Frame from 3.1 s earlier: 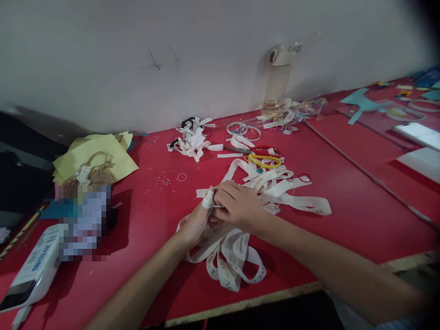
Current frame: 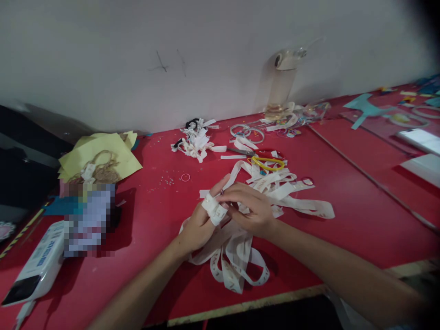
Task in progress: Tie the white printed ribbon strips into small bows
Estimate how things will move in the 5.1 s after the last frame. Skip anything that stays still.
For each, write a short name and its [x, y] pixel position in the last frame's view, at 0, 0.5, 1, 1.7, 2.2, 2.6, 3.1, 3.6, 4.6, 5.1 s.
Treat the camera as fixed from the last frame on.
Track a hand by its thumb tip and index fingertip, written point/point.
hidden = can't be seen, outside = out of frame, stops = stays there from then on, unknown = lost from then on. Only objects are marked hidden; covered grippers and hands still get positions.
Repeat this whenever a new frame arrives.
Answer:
white printed ribbon with bow: [214, 209] [211, 207] [202, 203] [205, 203] [201, 195] [201, 195] [197, 199] [212, 183] [218, 186] [216, 188]
left hand: [225, 205]/[223, 177] [221, 204]/[219, 177] [199, 190]/[220, 180] [215, 196]/[214, 177] [213, 189]/[212, 174] [213, 194]/[208, 168] [202, 188]/[209, 171] [222, 176]/[223, 163] [222, 178]/[226, 168] [220, 179]/[227, 169]
right hand: [226, 205]/[217, 201] [225, 204]/[215, 202] [222, 208]/[215, 209] [219, 206]/[216, 205] [214, 217]/[209, 218] [219, 220]/[213, 220] [224, 220]/[215, 220] [232, 207]/[227, 206] [228, 195]/[223, 192] [227, 196]/[221, 194]

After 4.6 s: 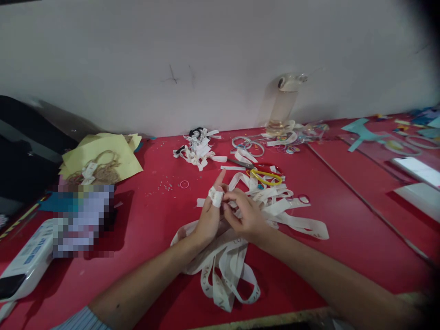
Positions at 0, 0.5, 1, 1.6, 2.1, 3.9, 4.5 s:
white printed ribbon with bow: [216, 197] [213, 199] [218, 198] [217, 199] [209, 199] [210, 198] [222, 205]
left hand: [221, 189]/[225, 179] [218, 190]/[226, 180] [228, 193]/[233, 186] [229, 192]/[231, 182] [220, 190]/[217, 174] unknown
right hand: [226, 207]/[221, 203] [224, 208]/[218, 205] [227, 209]/[223, 214] [227, 212]/[225, 220] [225, 206]/[225, 202] [219, 221]/[228, 227] [229, 199]/[225, 205]

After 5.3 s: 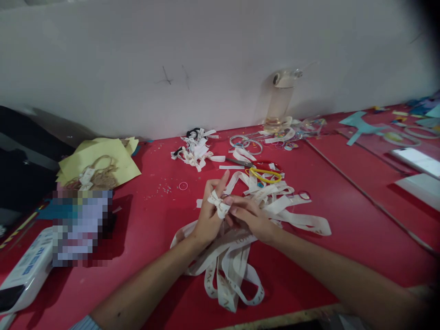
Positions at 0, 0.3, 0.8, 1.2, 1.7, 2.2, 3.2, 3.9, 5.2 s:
white printed ribbon with bow: [219, 204] [216, 200] [211, 195] [214, 195] [215, 197] [219, 200] [215, 198] stops
left hand: [230, 199]/[229, 183] [227, 193]/[227, 180] [219, 186]/[219, 172] [220, 188]/[220, 171] [221, 189]/[222, 173] [226, 192]/[230, 178] [223, 188]/[228, 179] [222, 189]/[225, 177] [224, 188]/[229, 181]
right hand: [227, 208]/[226, 217] [221, 210]/[219, 211] [220, 216]/[220, 227] [222, 209]/[219, 212] [228, 206]/[223, 200] [231, 205]/[231, 208] [229, 206]/[225, 202] [228, 206]/[228, 209] [229, 202]/[227, 199]

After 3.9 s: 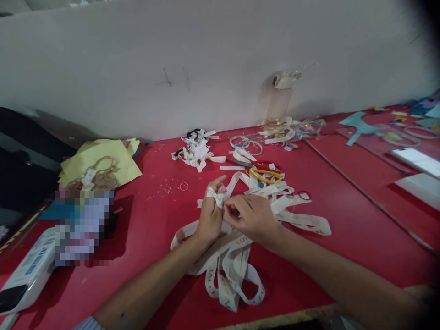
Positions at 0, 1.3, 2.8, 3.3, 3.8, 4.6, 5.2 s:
left hand: [223, 189]/[225, 178] [225, 188]/[229, 181] [227, 189]/[234, 187] [227, 191]/[234, 194] [226, 189]/[232, 196] stops
right hand: [228, 206]/[229, 209] [230, 202]/[227, 199] stops

